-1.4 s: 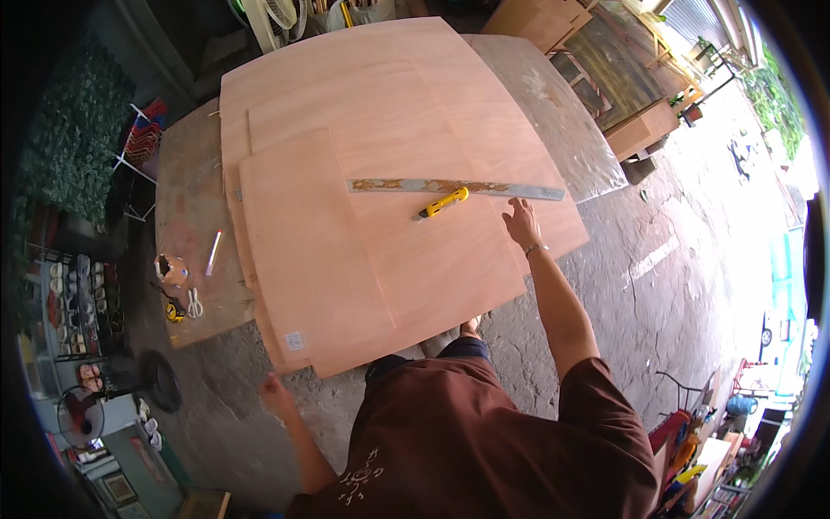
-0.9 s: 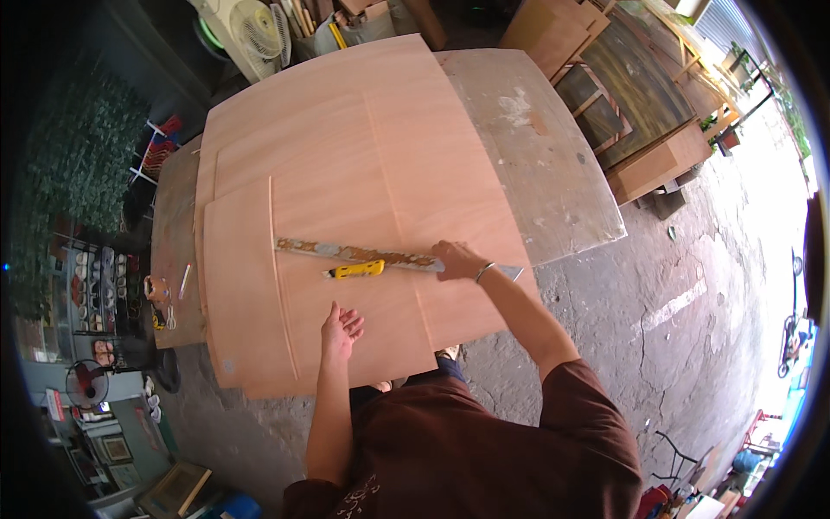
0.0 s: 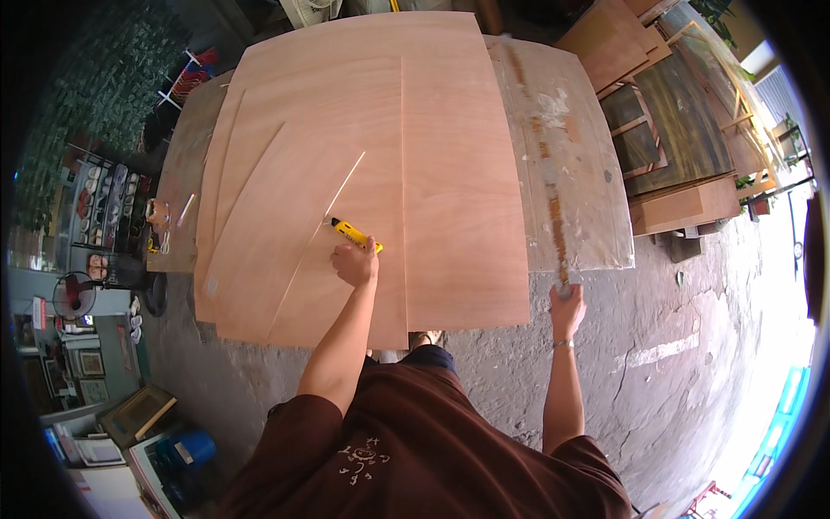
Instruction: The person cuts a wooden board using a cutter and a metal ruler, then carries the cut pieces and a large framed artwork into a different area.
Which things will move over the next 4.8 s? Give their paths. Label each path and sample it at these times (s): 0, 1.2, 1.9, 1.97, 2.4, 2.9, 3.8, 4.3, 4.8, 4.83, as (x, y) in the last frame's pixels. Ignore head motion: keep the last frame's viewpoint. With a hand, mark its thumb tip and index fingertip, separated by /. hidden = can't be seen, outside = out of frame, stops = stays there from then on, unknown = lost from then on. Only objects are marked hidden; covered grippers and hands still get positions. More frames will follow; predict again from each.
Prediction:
yellow utility cutter: (354, 235) (562, 221) (562, 221) (562, 221) (562, 221) hidden hidden hidden hidden hidden
small plywood piece with a sticker: (279, 234) (282, 225) (284, 238) (284, 240) (301, 236) (513, 186) (541, 202) hidden hidden hidden
medium plywood sheet: (331, 188) (331, 188) (331, 188) (331, 188) (331, 188) (307, 229) (303, 200) (211, 233) (143, 359) (144, 367)
left hand: (371, 239)/(348, 249) (226, 292)/(218, 295) (235, 280)/(228, 272) (242, 283)/(228, 271) (267, 299)/(256, 298) (294, 333)/(285, 337) (293, 321)/(294, 307) (219, 388)/(225, 363) (196, 437)/(191, 423) (198, 440)/(193, 426)
right hand: (553, 288)/(567, 291) (421, 259)/(417, 258) (319, 291)/(335, 296) (319, 293)/(335, 297) (353, 278)/(369, 285) (590, 240)/(591, 244) (429, 220)/(421, 228) (318, 295)/(331, 280) (147, 320)/(156, 309) (143, 324)/(151, 316)

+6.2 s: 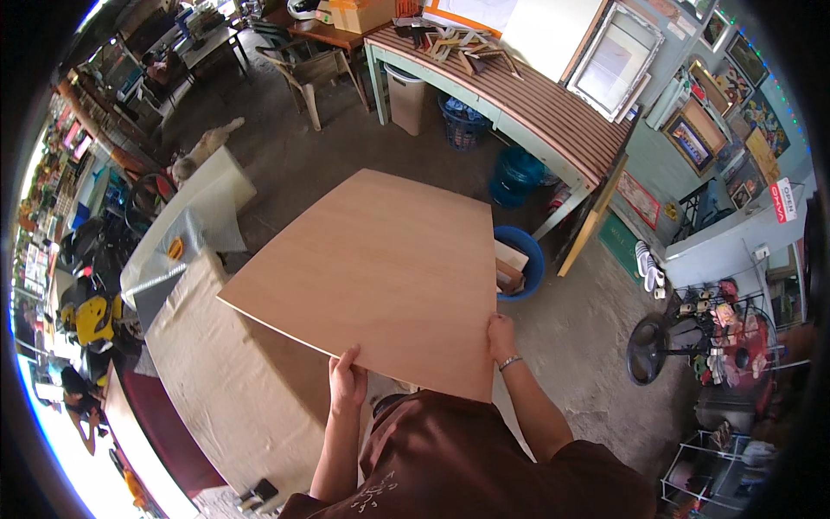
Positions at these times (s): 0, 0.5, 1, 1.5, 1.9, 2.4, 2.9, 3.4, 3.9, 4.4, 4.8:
medium plywood sheet: (383, 275) (425, 174) (471, 127) (493, 132) stops
left hand: (355, 348)/(355, 336) (401, 163)/(402, 164) (478, 105)/(476, 110) (503, 90)/(503, 99) (500, 177)/(497, 184) (499, 309)/(492, 301) (551, 416)/(548, 408) (519, 490)/(520, 481) outside outside outside
right hand: (491, 315)/(484, 322) (501, 220)/(493, 223) (511, 278)/(506, 281) (431, 339)/(417, 337) (505, 402)/(493, 396) outside unknown

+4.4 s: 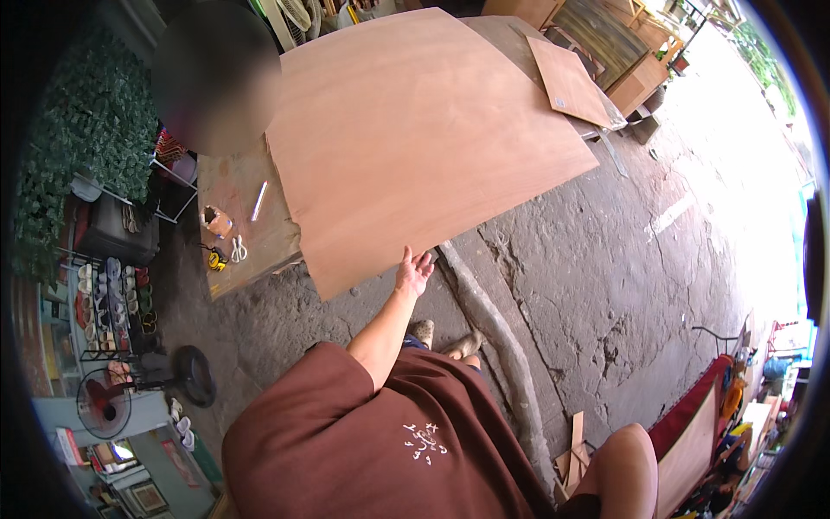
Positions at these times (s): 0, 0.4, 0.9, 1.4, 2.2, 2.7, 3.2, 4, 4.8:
large plywood sheet: (409, 130) (403, 129) (396, 131) (349, 50) outside (711, 70) (741, 133) (712, 176) (656, 80)
left hand: (406, 247)/(419, 249) (375, 257)/(376, 252) (373, 274)/(377, 268) (396, 96)/(329, 95) unknown
right hand: outside (583, 217)/(598, 191) (516, 210)/(502, 196) outside unknown

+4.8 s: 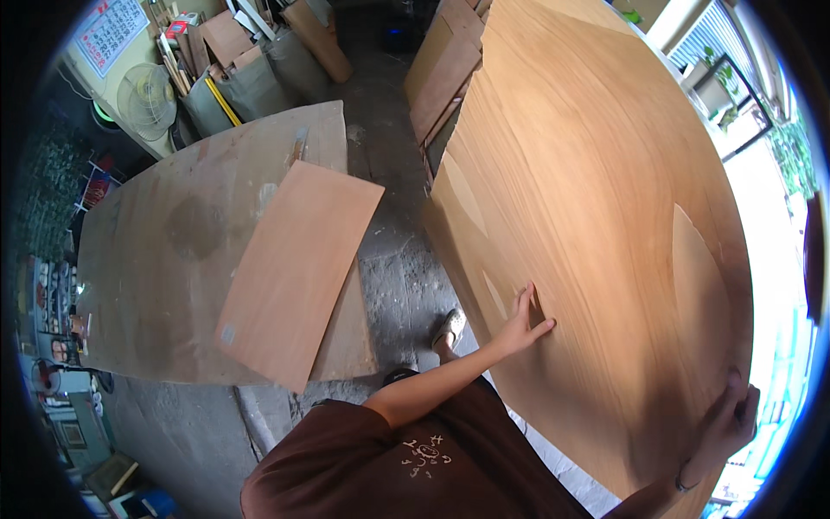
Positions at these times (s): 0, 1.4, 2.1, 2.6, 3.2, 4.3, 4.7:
large plywood sheet: (590, 234) (551, 137) (544, 133) (549, 151) stops
left hand: (554, 323)/(528, 281) (392, 120)/(391, 124) (353, 147)/(348, 147) (356, 162)/(340, 153) (363, 156)/(356, 155) (371, 270)/(358, 255) (358, 292)/(343, 277)
right hand: (735, 375)/(733, 384) (595, 18)/(612, 37) (568, 37)/(576, 35) (498, 188)/(501, 192) (500, 241)/(499, 245) (496, 242)/(499, 241) (468, 250)/(469, 248)

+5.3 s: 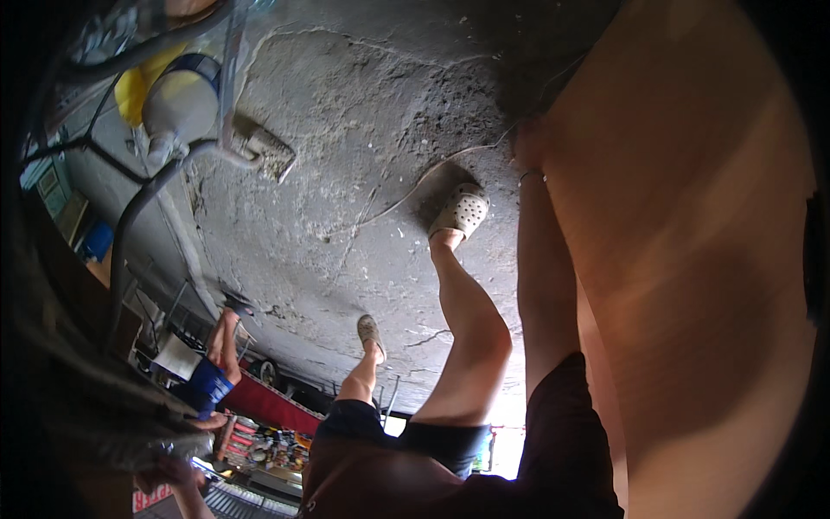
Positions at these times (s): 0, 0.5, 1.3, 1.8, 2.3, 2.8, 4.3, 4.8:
thin flexible wood strip: (434, 166) (464, 161) (537, 165) (546, 191) (491, 238) (448, 282) (108, 289) (138, 286)
left hand: (166, 440)/(135, 440) (165, 423)/(134, 431) (160, 423)/(129, 428) (157, 416)/(125, 420) (160, 434)/(128, 441) (273, 479)/(265, 478) (139, 406)/(141, 403) (102, 373)/(103, 374)
right hand: (526, 119)/(535, 117) (563, 71)/(553, 73) (597, 211)/(599, 218) (492, 304)/(497, 305) (386, 416)/(391, 415) (377, 443)/(384, 439) (72, 417)/(71, 409) (86, 320)/(86, 308)

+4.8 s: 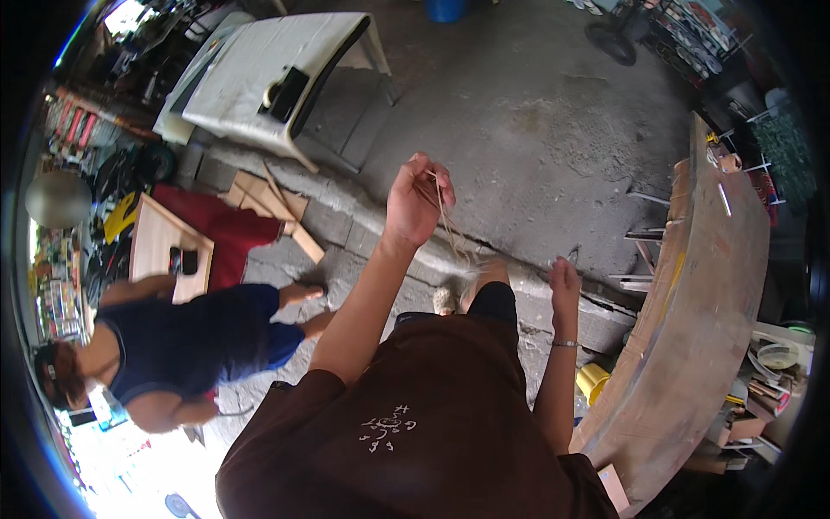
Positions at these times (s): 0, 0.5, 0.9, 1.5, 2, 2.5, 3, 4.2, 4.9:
thin flexible wood strip: (445, 221) (472, 46) (446, 17) outside outside hidden hidden hidden hidden
left hand: (419, 160)/(422, 177) (433, 6)/(444, 15) (408, 9)/(420, 11) (378, 19)/(385, 25) (417, 6)/(414, 9) outside/(441, 3) (504, 47)/(511, 49) (541, 76)/(535, 72) (681, 166)/(684, 167)
right hand: (554, 261)/(555, 255) (500, 70)/(498, 76) outside outside outside outside outside (451, 138)/(454, 139) (508, 194)/(504, 189)

